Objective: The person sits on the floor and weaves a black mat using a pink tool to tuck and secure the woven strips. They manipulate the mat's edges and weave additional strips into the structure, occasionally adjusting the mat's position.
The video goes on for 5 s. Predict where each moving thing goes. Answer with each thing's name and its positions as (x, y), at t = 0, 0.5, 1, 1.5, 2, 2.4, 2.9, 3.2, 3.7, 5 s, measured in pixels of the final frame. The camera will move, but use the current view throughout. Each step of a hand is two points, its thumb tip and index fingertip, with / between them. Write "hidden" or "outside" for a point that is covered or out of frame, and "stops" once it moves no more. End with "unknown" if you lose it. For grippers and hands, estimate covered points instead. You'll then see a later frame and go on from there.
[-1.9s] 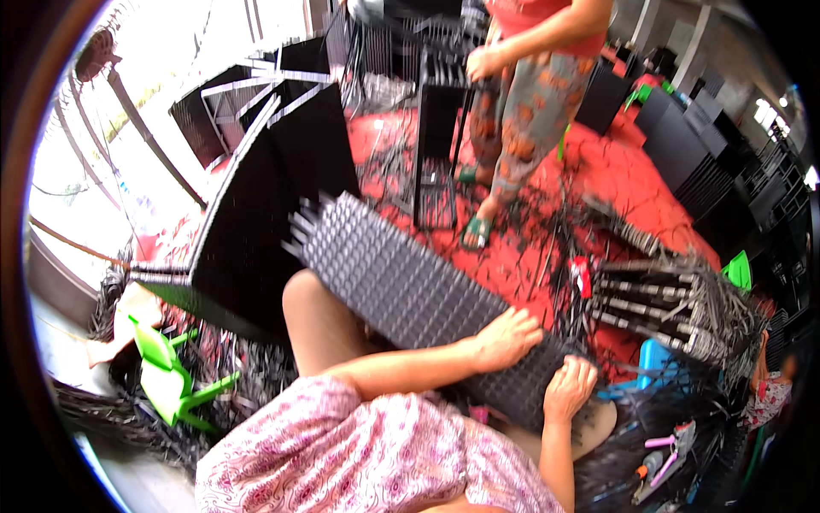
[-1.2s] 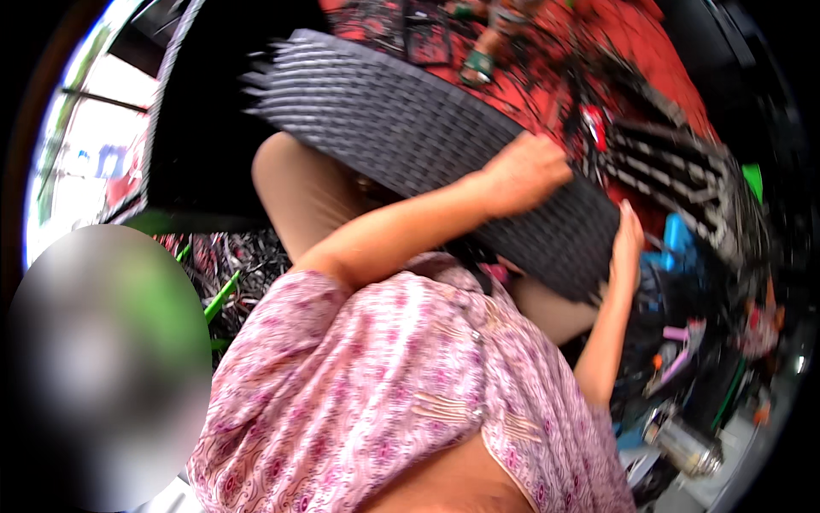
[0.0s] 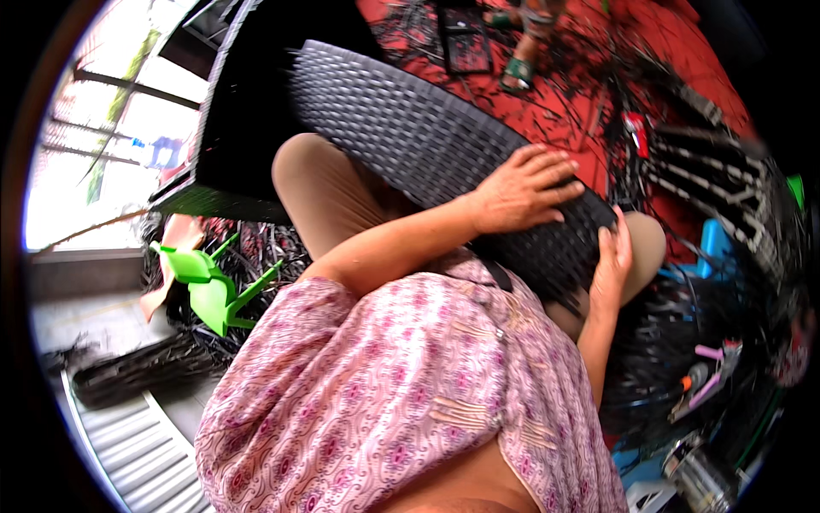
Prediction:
black woven rattan panel on frame: (442, 156) (454, 161) (474, 169) (524, 210) (566, 184) (580, 172) (579, 169) (577, 167) (572, 159) (447, 153)
black plastic weaving strip: hidden hidden hidden hidden hidden hidden hidden hidden (629, 242) (745, 366)
left hand: (556, 219)/(583, 189) (564, 218)/(586, 184) (566, 213)/(587, 177) (591, 191)/(574, 177) (587, 204)/(568, 179) (592, 213)/(567, 181) (594, 220)/(567, 186) (594, 221)/(568, 186) (593, 212)/(576, 181) (574, 177)/(559, 162)
right hand: (605, 229)/(614, 207) (628, 248)/(631, 240) (652, 305)/(653, 303) (542, 340)/(541, 341) (585, 230)/(588, 224) (618, 235)/(625, 233) (607, 226)/(612, 225) (610, 228)/(612, 228) (621, 240)/(622, 243) unknown

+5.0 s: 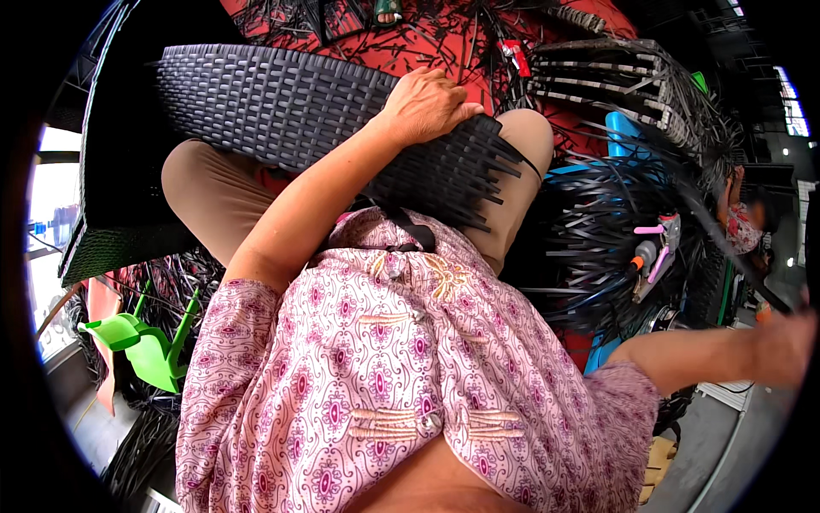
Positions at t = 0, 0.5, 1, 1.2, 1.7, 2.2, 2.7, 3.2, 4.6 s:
black woven rattan panel on frame: (331, 122) (336, 118) (387, 130) stops
black plastic weaving strip: (730, 250) (411, 141) (497, 117) (538, 109) (534, 99) (497, 110) (503, 104) stops
black plastic weaving strip: hidden hidden hidden (537, 126) (515, 117) (489, 124) (484, 117) (478, 121) (482, 124)
left hand: (478, 111)/(456, 100) (455, 99)/(454, 77) (406, 133)/(402, 127) (486, 98)/(480, 93) (516, 105)/(517, 97) (489, 113)/(479, 111) (469, 123)/(464, 113) (468, 119)/(460, 111) (469, 113)/(467, 115)
right hand: (799, 229)/(798, 204) (692, 195)/(690, 181) (689, 148)/(684, 135) (553, 131)/(545, 118) (526, 116)/(519, 112) (499, 131)/(498, 142) (501, 121)/(495, 125) (496, 125)/(491, 131) (498, 122)/(508, 132)

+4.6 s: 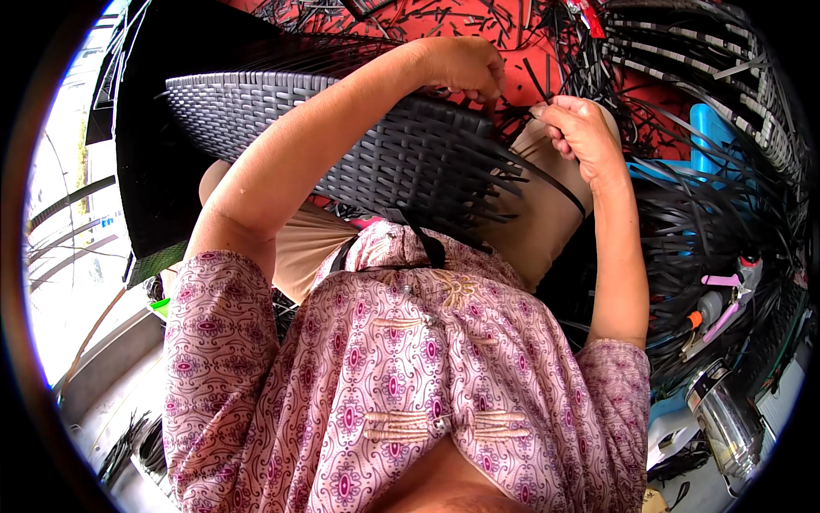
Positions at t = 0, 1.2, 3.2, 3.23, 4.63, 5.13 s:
black plastic weaving strip: (537, 83) (532, 85) (549, 121) (547, 121) (541, 174) (543, 165)
black plastic weaving strip: (512, 109) (497, 110) hidden hidden (435, 124) (438, 117)
left hand: (493, 96)/(495, 96) (455, 93)/(454, 96) (419, 106)/(407, 75) (417, 110)/(405, 79) (417, 111)/(413, 108) (404, 107)/(414, 104)
right hand: (533, 107)/(547, 120) (533, 115)/(527, 118) (538, 131)/(537, 147) (535, 134)/(533, 150) (544, 193)/(543, 200) (549, 184)/(549, 193)

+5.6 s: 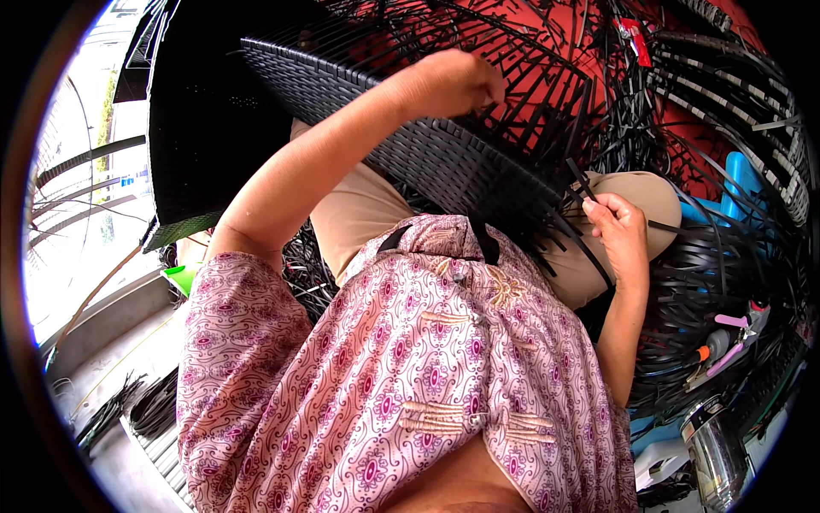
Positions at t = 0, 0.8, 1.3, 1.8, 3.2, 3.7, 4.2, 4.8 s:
black woven rattan panel on frame: (423, 144) (422, 135) (420, 128) (426, 125) (430, 121) (427, 117) (435, 126) (430, 122)
black plastic weaving strip: (582, 180) (593, 185) (576, 175) (575, 167) (602, 184) (584, 177) (598, 179) (591, 176)
black plastic weaving strip: (500, 122) (457, 107) (425, 82) (426, 74) (407, 62) (402, 59) (414, 59) (412, 60)
left hand: (484, 100)/(501, 95) (438, 95)/(441, 93) (409, 77)/(417, 72) (402, 67)/(417, 65) (401, 62)/(384, 60) (394, 59)/(379, 57) (403, 61)/(392, 48) (406, 66)/(391, 60)
right hand: (587, 203)/(585, 208) (599, 204)/(600, 215) (582, 195)/(582, 199) (581, 185)/(579, 195) (604, 203)/(604, 219) (589, 198)/(588, 211) (603, 199)/(603, 213) (596, 195)/(600, 211)

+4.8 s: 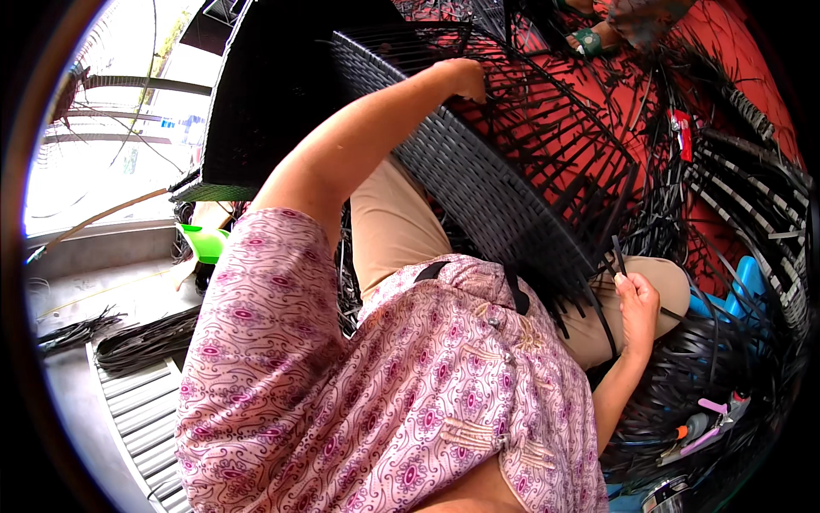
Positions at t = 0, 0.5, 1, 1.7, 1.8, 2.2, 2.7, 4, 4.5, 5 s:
black woven rattan panel on frame: (487, 169) (483, 165) (483, 168) (481, 167) (483, 166) (484, 168) (481, 170) (477, 179) (469, 175) (473, 181)
black plastic weaving strip: (619, 256) (613, 261) (617, 270) (618, 270) (617, 270) (612, 269) (621, 278) (619, 293) (621, 300) (621, 302)
black plastic weaving strip: (487, 106) (463, 88) (454, 87) (430, 73) (432, 72) (442, 77) (418, 67) (401, 63) (370, 59) (360, 55)
left hand: (481, 111)/(467, 101) (453, 86)/(454, 91) (445, 88)/(436, 80) (424, 71)/(417, 72) (421, 71)/(414, 73) (430, 72)/(422, 72) (408, 67)/(402, 64) (393, 58)/(387, 53) (365, 56)/(358, 51) (353, 50)/(354, 46)
right hand: (619, 275)/(619, 289) (615, 277)/(612, 289) (618, 288)/(615, 298) (617, 289)/(615, 300) (617, 289)/(615, 299) (611, 287)/(608, 297) (619, 295)/(613, 302) (619, 310)/(615, 314) (621, 319)/(618, 322) (620, 322)/(617, 323)

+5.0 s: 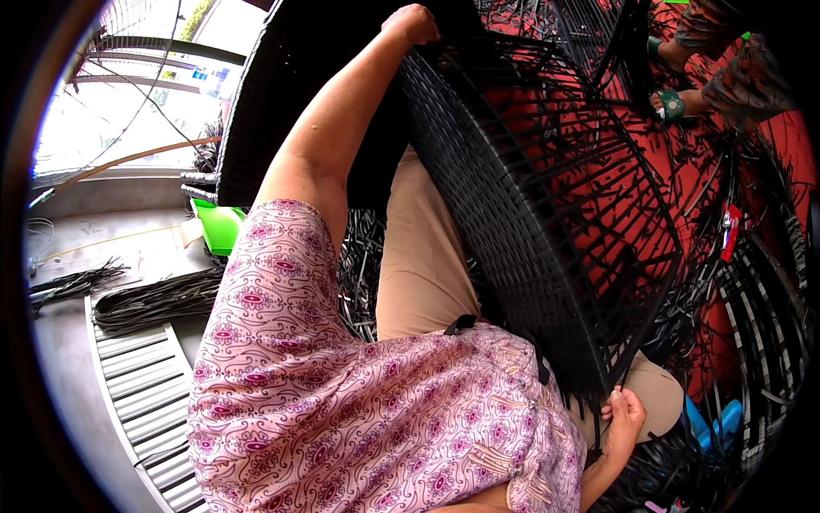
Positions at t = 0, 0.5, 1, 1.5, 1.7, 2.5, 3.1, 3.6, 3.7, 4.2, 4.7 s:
black plastic weaving strip: (623, 373) (627, 376) (631, 372) (629, 368) (657, 376) (627, 330) (618, 321) (620, 329) (622, 325) (617, 321) (611, 308)
black plastic weaving strip: (436, 44) (435, 46) (406, 29) (366, 14) (352, 7) hidden hidden hidden hidden hidden hidden
left hand: (429, 37)/(430, 33) (424, 37)/(417, 31) (391, 19)/(383, 26) (328, 19)/(334, 21) outside/(340, 2) (625, 296)/(636, 294) (612, 307)/(627, 303) (606, 275)/(610, 273) (608, 275)/(608, 275) (604, 252)/(615, 254) (594, 230)/(599, 234)
right hand: (616, 391)/(613, 389) (618, 397)/(616, 395) (617, 395)/(618, 389) (619, 386)/(617, 381) (645, 388)/(643, 378) (640, 335)/(631, 331) (623, 330)/(624, 324) (630, 350)/(623, 353) (634, 349)/(627, 349) (625, 339)/(616, 343) (622, 328)/(616, 332)

